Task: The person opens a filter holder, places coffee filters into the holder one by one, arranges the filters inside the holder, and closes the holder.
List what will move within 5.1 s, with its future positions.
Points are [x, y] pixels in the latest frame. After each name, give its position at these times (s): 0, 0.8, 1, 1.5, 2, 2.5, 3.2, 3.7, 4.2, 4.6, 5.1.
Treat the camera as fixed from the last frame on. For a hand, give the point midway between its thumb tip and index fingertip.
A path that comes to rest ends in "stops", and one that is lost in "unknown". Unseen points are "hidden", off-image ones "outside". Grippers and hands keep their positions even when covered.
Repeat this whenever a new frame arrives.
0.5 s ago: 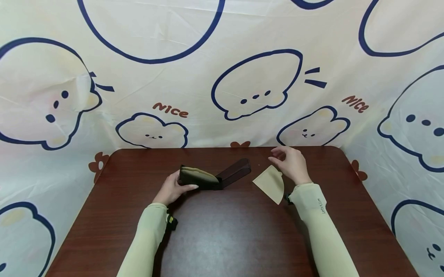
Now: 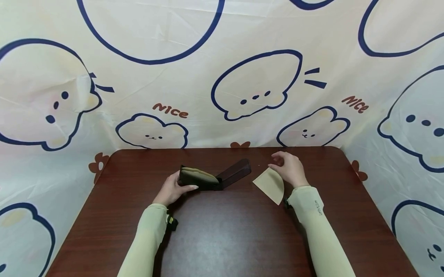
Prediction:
tan paper coffee filter: [270, 184] [268, 184] [268, 184] [268, 184] [268, 185] [268, 185] [270, 181] [269, 176] [269, 173] [270, 173] [270, 161]
right hand: [267, 161] [263, 172] [264, 172] [263, 172] [264, 173] [264, 173] [269, 167] [268, 166] [268, 172] [272, 171] [272, 158]

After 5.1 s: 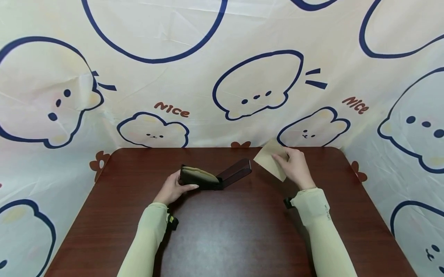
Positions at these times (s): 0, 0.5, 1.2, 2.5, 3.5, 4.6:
tan paper coffee filter: [271, 159] [267, 147] [249, 144] [216, 153] [206, 162] [197, 171]
right hand: [272, 158] [268, 142] [248, 142] [216, 154] [213, 165] [196, 172]

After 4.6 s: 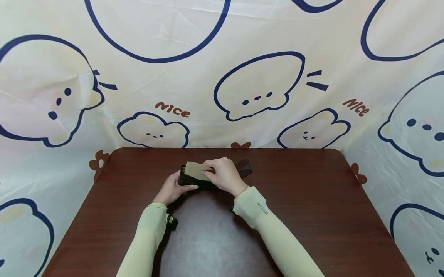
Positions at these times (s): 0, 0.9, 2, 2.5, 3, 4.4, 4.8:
right hand: [196, 172] [194, 175] [193, 174] [194, 174] [201, 167] [228, 163] [227, 167]

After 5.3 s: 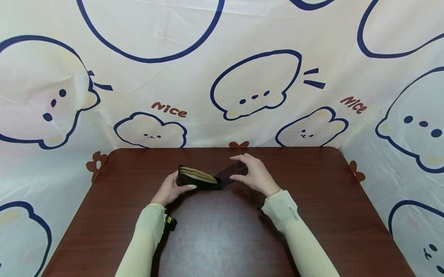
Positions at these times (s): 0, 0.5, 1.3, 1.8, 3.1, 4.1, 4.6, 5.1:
dark filter holder with hinged lid: [198, 179] [198, 179] [198, 180] [199, 179] [195, 178] [192, 176] stops
right hand: [226, 168] [228, 171] [226, 169] [221, 168] [196, 171] [191, 172] [188, 173] [187, 173]

